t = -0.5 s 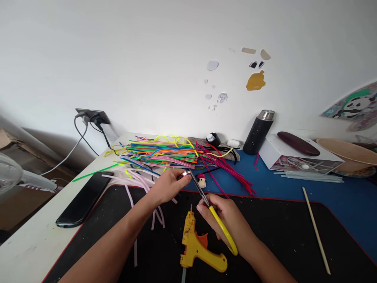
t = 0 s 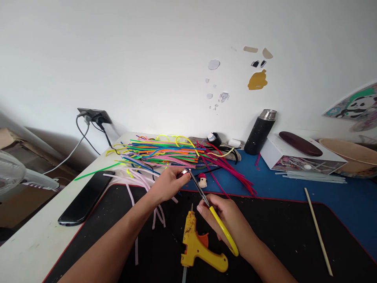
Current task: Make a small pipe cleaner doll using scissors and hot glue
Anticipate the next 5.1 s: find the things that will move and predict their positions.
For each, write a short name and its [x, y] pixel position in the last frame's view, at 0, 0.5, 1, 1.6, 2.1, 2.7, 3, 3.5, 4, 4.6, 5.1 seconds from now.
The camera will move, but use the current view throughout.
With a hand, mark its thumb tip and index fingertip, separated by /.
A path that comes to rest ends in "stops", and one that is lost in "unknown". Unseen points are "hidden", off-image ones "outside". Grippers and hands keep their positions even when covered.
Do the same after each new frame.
small pink and white doll piece: [185, 171] [184, 170] [183, 169] [186, 172] [174, 161] [177, 163] stops
left hand: [191, 174]/[181, 181] [191, 174]/[178, 180] [190, 172]/[177, 179] [193, 175]/[179, 182] [188, 164]/[181, 168] [189, 166]/[186, 167] [193, 170]/[189, 167] [192, 170]/[187, 167] stops
right hand: [196, 207]/[200, 213] [196, 207]/[200, 212] [196, 207]/[200, 211] [196, 207]/[200, 212] [198, 204]/[202, 209] [201, 202]/[203, 209] [200, 204]/[203, 209] [198, 206]/[200, 206] [196, 206]/[199, 205] stops

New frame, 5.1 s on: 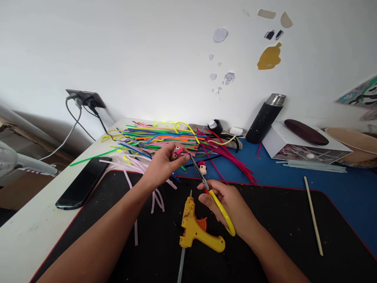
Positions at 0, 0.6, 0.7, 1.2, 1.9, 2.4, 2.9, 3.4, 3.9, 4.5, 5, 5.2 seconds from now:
scissors with yellow and red handles: [212, 194] [212, 194] [212, 194] [211, 195] [221, 185] [220, 182] [219, 181] [220, 180] [226, 185] [234, 208] stops
small pink and white doll piece: [177, 151] [177, 151] [177, 151] [176, 149] [191, 168] [188, 168] [184, 166] [187, 169] [187, 169] [190, 160] stops
left hand: [192, 156]/[185, 154] [191, 156]/[186, 156] [191, 156]/[185, 156] [190, 154]/[184, 156] [191, 174]/[188, 174] [188, 171]/[185, 173] [186, 169]/[184, 171] [188, 171]/[188, 173] [188, 172]/[186, 173] [201, 169]/[194, 172] [208, 174]/[198, 173] [206, 172]/[198, 173]
right hand: [195, 194]/[197, 190] [195, 195]/[196, 190] [194, 195]/[195, 189] [194, 199]/[194, 188] [214, 173]/[205, 180] [213, 172]/[205, 177] [214, 170]/[205, 177] [213, 170]/[208, 177] [216, 176]/[215, 189] [234, 211]/[235, 203] [208, 175]/[206, 176] [204, 171]/[202, 173]

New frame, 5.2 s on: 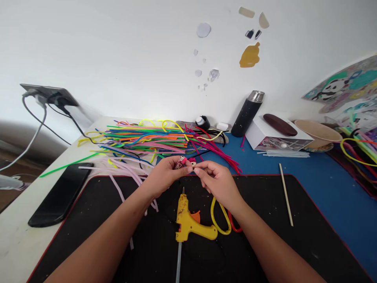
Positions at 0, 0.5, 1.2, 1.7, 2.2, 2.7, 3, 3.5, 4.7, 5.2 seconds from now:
small pink and white doll piece: [182, 161] [184, 163] [187, 166] [187, 167] [188, 167] [188, 168] [187, 166] [187, 168] [188, 167] [184, 164]
left hand: [197, 169]/[189, 171] [199, 171]/[192, 173] [201, 178]/[194, 177] [199, 175]/[190, 179] [199, 175]/[192, 178] [198, 177]/[191, 179] [200, 175]/[190, 177] [198, 177]/[189, 179] [199, 177]/[190, 179] [197, 171]/[186, 176]
right hand: [195, 169]/[193, 170] [195, 171]/[195, 175] [198, 174]/[198, 178] [198, 176]/[198, 179] [197, 176]/[197, 179] [197, 176]/[197, 180] [198, 174]/[198, 178] [197, 177]/[197, 178] [199, 176]/[199, 179] [198, 179]/[199, 182]

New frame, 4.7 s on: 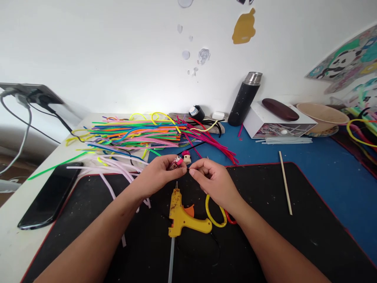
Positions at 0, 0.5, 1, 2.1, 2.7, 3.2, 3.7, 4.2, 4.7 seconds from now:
small pink and white doll piece: [178, 161] [174, 158] [173, 157] [172, 156] [172, 166] [175, 171] [176, 165] stops
left hand: [190, 171]/[182, 173] [188, 165]/[177, 170] [181, 162]/[166, 168] [178, 160]/[163, 166] [172, 171]/[170, 172] [171, 174]/[169, 175] [184, 172]/[175, 174] [186, 175]/[177, 176] [186, 174]/[174, 176]
right hand: [191, 170]/[191, 172] [190, 173]/[192, 176] [196, 182]/[192, 185] [199, 177]/[198, 180] [197, 172]/[198, 177] [201, 178]/[202, 184] [208, 176]/[209, 181] [221, 204]/[220, 194] [230, 202]/[225, 199]

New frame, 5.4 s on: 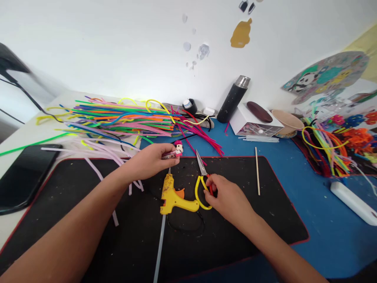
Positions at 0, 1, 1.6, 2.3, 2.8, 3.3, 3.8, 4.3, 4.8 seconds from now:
scissors with yellow and red handles: [205, 178] [205, 169] [191, 156] [201, 156] [194, 165] [194, 163] [189, 169] stops
small pink and white doll piece: [174, 154] [185, 154] [174, 141] [151, 125] [147, 125] [148, 125] [151, 125] [148, 125] [144, 123]
left hand: [181, 161]/[170, 162] [197, 162]/[191, 166] [189, 145]/[178, 155] [167, 126]/[165, 135] [168, 131]/[157, 131] [167, 130]/[158, 130] [167, 136]/[153, 128] [164, 131]/[158, 128] [159, 128]/[157, 129]
right hand: [209, 191]/[209, 189] [208, 177]/[207, 177] [199, 157]/[188, 158] [214, 158]/[194, 160] [213, 164]/[175, 155] [192, 163]/[178, 158] [181, 170]/[173, 167] [178, 171]/[172, 169] [177, 171]/[172, 168]

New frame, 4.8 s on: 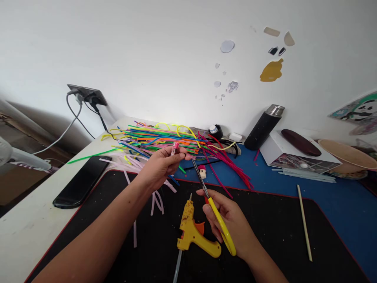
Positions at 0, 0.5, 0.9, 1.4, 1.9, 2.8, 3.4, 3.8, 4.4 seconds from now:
small pink and white doll piece: [175, 148] [173, 147] [173, 146] [177, 150] [181, 152] [183, 153] [182, 152] [183, 153] [186, 155]
left hand: [187, 154]/[185, 153] [189, 153]/[183, 152] [189, 152]/[182, 152] [193, 155]/[187, 157] [197, 158]/[189, 159] [199, 159]/[190, 161] [197, 158]/[190, 159] [197, 158]/[190, 158] [198, 155]/[189, 165]

